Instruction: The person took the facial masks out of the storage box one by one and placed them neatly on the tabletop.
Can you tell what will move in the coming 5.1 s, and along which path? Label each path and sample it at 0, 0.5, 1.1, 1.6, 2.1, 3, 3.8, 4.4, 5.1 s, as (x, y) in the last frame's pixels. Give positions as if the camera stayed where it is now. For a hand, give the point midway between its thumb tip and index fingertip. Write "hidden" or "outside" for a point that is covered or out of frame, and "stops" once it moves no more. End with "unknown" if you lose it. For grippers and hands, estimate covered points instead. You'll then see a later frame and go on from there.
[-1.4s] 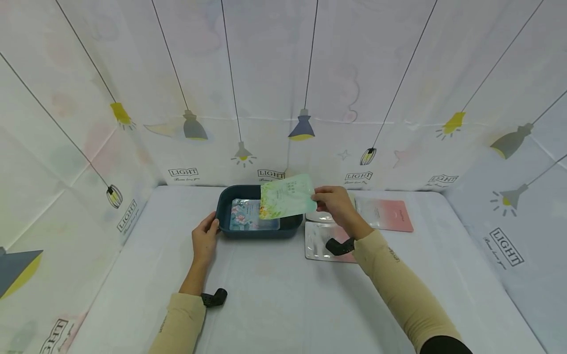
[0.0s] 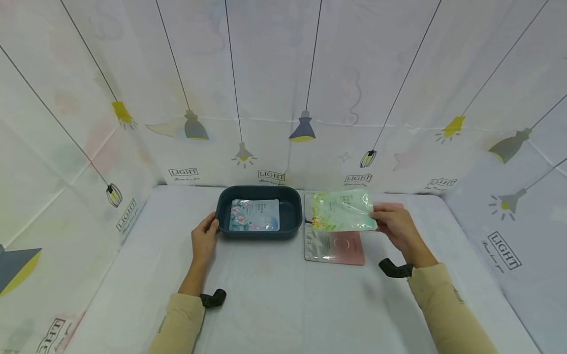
green floral facial mask packet: (343, 211) (366, 221) (384, 232) (391, 243) (389, 249) stops
right hand: (373, 209) (395, 220) (413, 232) (419, 245) (422, 252) (399, 229) (353, 211) (323, 195) (290, 200)

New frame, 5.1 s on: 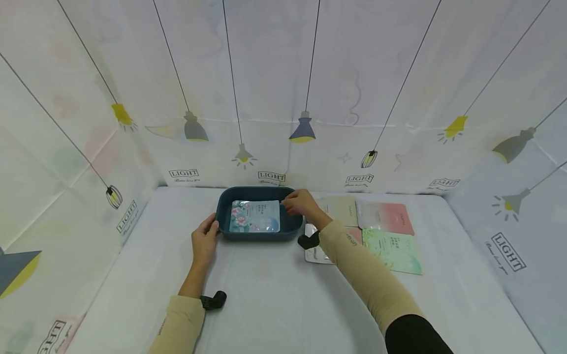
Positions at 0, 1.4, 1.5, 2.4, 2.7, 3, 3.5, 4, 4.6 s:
blue floral facial mask packet: (255, 216) (248, 215) (248, 215) (253, 212) (254, 210) (262, 207) (270, 207) (281, 209) (299, 213)
right hand: (290, 201) (275, 212) (274, 212) (280, 208) (283, 206) (289, 204) (298, 206) (310, 207) (328, 212)

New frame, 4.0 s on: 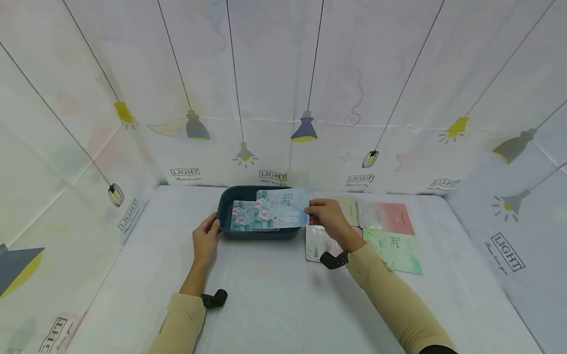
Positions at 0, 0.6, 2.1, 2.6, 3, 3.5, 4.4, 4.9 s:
blue floral facial mask packet: (283, 208) (300, 212) (332, 246) (337, 265) (339, 277) (340, 286) (337, 291) (337, 291)
right hand: (311, 207) (329, 212) (361, 241) (365, 262) (367, 273) (369, 285) (374, 257) (361, 216)

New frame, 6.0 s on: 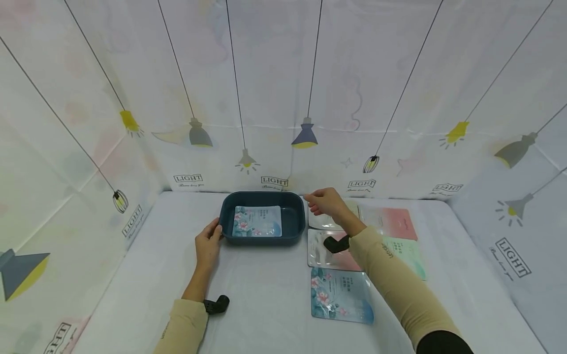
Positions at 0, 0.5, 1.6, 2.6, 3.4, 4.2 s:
right hand: (312, 197) (291, 203) (285, 220) (281, 218) (278, 218) (278, 213)

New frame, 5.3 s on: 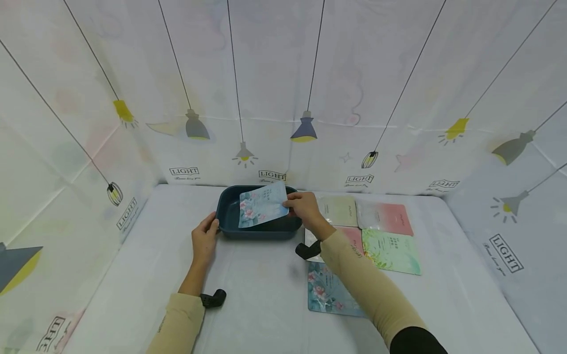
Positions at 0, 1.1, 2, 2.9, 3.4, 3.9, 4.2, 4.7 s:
blue floral facial mask packet: (264, 205) (293, 205) (337, 217) (391, 261) (398, 285) (399, 291) stops
right hand: (291, 201) (324, 200) (368, 214) (416, 261) (424, 285) unknown

